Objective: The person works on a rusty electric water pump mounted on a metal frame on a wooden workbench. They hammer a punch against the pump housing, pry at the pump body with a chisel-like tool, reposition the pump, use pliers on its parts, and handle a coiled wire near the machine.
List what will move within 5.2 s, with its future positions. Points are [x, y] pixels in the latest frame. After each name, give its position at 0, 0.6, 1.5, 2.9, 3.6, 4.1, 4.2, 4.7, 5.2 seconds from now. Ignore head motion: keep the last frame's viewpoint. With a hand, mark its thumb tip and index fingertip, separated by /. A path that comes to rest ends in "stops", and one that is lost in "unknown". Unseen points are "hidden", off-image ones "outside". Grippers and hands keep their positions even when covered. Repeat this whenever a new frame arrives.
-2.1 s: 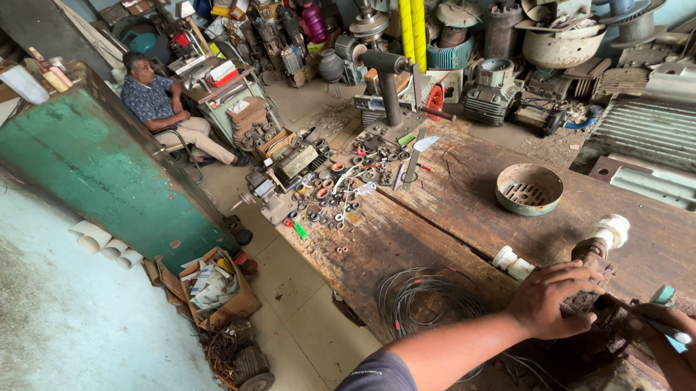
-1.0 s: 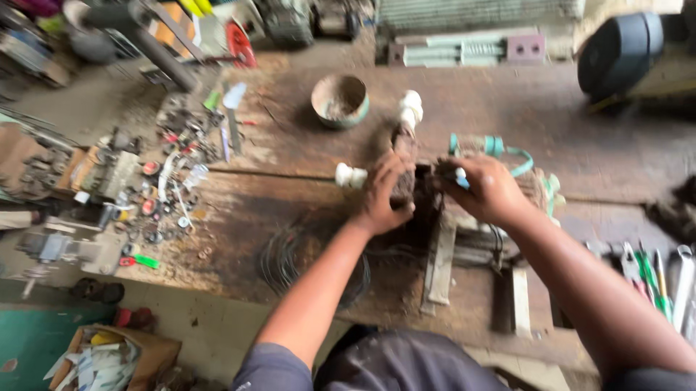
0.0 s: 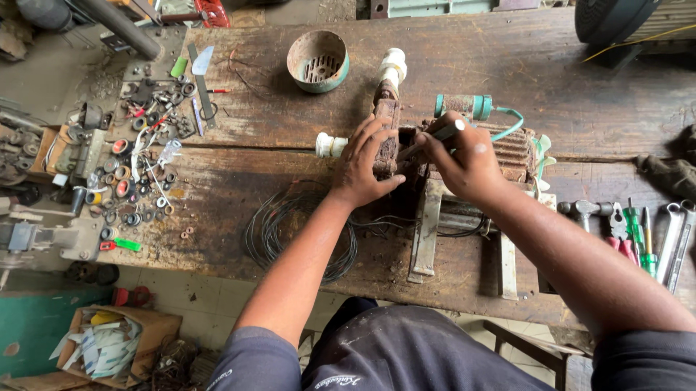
flat steel chisel: [435, 138] [422, 151] [530, 134] [378, 228] [368, 229] [372, 219] [370, 235] [370, 229] [379, 224]
left hand: [401, 177]/[393, 133] [402, 175]/[393, 132] [397, 180]/[396, 133] [379, 191]/[380, 146] stops
right hand: [418, 143]/[425, 143] [406, 162]/[416, 153] [498, 152]/[500, 140] [363, 225]/[386, 219] [354, 219]/[378, 216] [361, 221]/[380, 217] [362, 223]/[380, 219] [362, 227]/[380, 222] [370, 220]/[392, 215]

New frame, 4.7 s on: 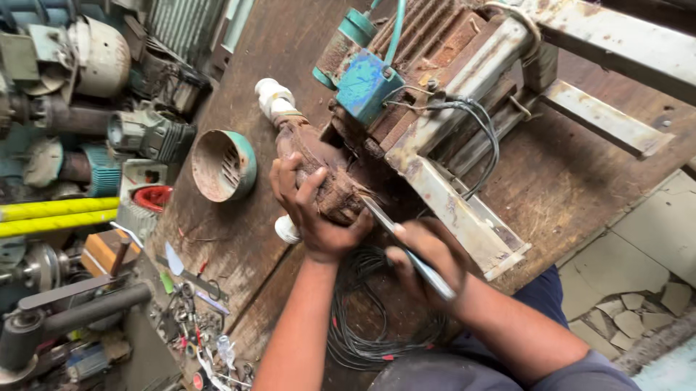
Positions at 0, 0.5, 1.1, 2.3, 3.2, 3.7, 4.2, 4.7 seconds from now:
flat steel chisel: [408, 248] [404, 241] [417, 246] [409, 226] outside outside [665, 347] outside
left hand: [376, 207]/[321, 171] [376, 207]/[322, 173] [378, 208]/[325, 175] [379, 204]/[328, 174] [372, 203]/[339, 152] [345, 232]/[327, 190] outside [536, 291]/[515, 280]
right hand: [399, 253]/[407, 231] [393, 245]/[403, 220] [400, 247]/[407, 223] [399, 227]/[404, 209] outside outside outside/[565, 363] outside

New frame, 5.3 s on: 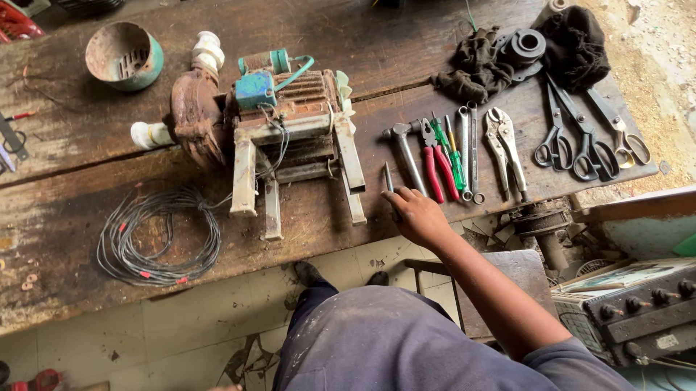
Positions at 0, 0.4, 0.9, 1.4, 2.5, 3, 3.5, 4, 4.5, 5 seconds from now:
green-handled screwdriver with through shaft: [439, 133] [439, 133] [439, 133] [439, 133] [345, 193] [220, 209] [215, 214] [212, 216] [225, 218] [266, 223]
left hand: [240, 373]/[210, 354] [216, 364]/[201, 364] [222, 337]/[220, 343] [229, 373]/[227, 376] [216, 275]/[220, 259] [197, 220]/[206, 199] [165, 202]/[187, 196] [161, 193]/[168, 198] [173, 205]/[174, 212] [212, 214]/[220, 222]
right hand: [396, 218]/[386, 194] [411, 217]/[414, 207] [453, 181]/[452, 165] [444, 154]/[450, 141] [369, 216]/[337, 172] [224, 210]/[223, 201] [190, 206]/[214, 212] [168, 211]/[205, 215] [214, 232]/[203, 214] [258, 238]/[246, 216]

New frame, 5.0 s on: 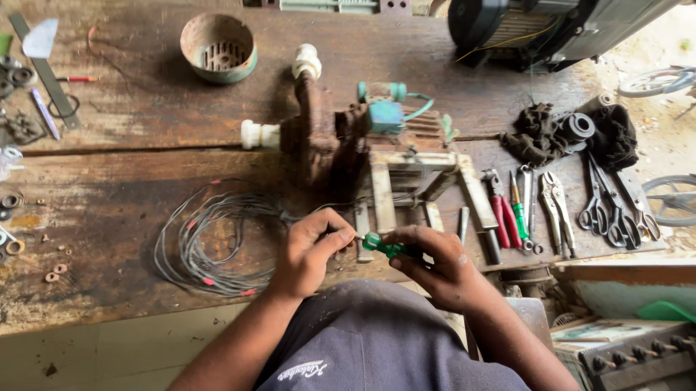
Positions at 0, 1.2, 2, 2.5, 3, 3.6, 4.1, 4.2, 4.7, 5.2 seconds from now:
green-handled screwdriver with through shaft: [386, 248] [469, 246] [298, 137] [339, 99] [349, 99] [350, 105] [355, 118] [353, 117] [349, 105] [353, 106]
ball-peen hammer: [490, 239] [490, 239] [490, 239] [511, 204] [539, 196] [531, 165] [477, 142] [470, 144] [455, 154] [443, 158]
left hand: [345, 232]/[348, 241] [438, 277]/[422, 265] [310, 143]/[306, 123] [349, 114]/[341, 99] [362, 118]/[348, 96] [361, 123]/[349, 99] [363, 136]/[355, 113] [361, 134]/[355, 116] [356, 121]/[359, 110] [356, 120]/[366, 109]
right hand: [395, 263]/[388, 240] [485, 234]/[472, 219] [462, 227]/[480, 213] [502, 215]/[500, 213] [541, 223]/[534, 217] [533, 210]/[532, 200] [481, 200]/[483, 183] [475, 202]/[477, 182] [462, 208]/[467, 185] [451, 211]/[459, 185]

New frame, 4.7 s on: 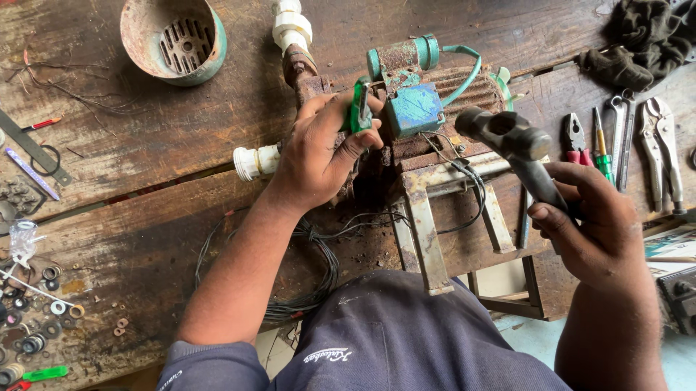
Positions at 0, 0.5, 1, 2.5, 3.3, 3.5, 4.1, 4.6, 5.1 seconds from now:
ball-peen hammer: [534, 176] [516, 188] [511, 189] [517, 188] [501, 190] [500, 191] [506, 193] [526, 191] [530, 200]
left hand: [375, 136]/[375, 109] [375, 141]/[386, 108] [378, 143]/[385, 114] [364, 128]/[369, 95] [357, 122]/[353, 86] [366, 132]/[360, 94] [369, 152]/[355, 119] [371, 150]/[355, 118] [369, 146]/[355, 111]
right hand: [536, 209]/[542, 173] [521, 215]/[531, 176] [517, 214]/[524, 178] [521, 213]/[529, 179] [507, 217]/[515, 180] [506, 218]/[515, 181] [512, 218]/[518, 183] [526, 217]/[538, 181] [534, 222]/[547, 185]

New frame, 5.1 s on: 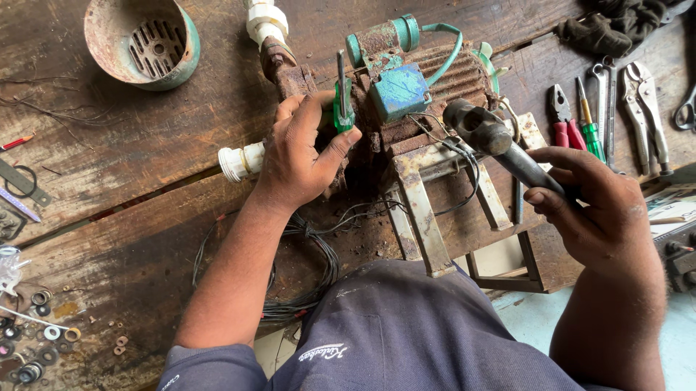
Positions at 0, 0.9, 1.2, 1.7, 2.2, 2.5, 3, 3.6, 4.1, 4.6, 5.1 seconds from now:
green-handled screwdriver with through shaft: [343, 103] [351, 110] [348, 108] [335, 117] [339, 115] [338, 115] [322, 124] [224, 210] [302, 270] [335, 263] [352, 264]
ball-peen hammer: [524, 167] [529, 135] [502, 79] [399, 2] outside outside outside [525, 38] [508, 78] [478, 127] [461, 119]
left hand: [356, 133]/[338, 98] [361, 140]/[347, 125] [360, 137]/[344, 127] [352, 144]/[336, 128] [353, 142]/[335, 128] [354, 143]/[339, 135] [347, 149]/[336, 135] [252, 233]/[249, 206] [316, 284]/[320, 272] [349, 278]/[351, 265] [364, 280]/[364, 267]
right hand: [528, 193]/[537, 155] [543, 170]/[532, 157] [517, 100]/[501, 104] [427, 19]/[441, 20] outside outside outside [536, 60]/[529, 69] [509, 99]/[500, 100] [484, 150]/[488, 133] [477, 140]/[482, 119]

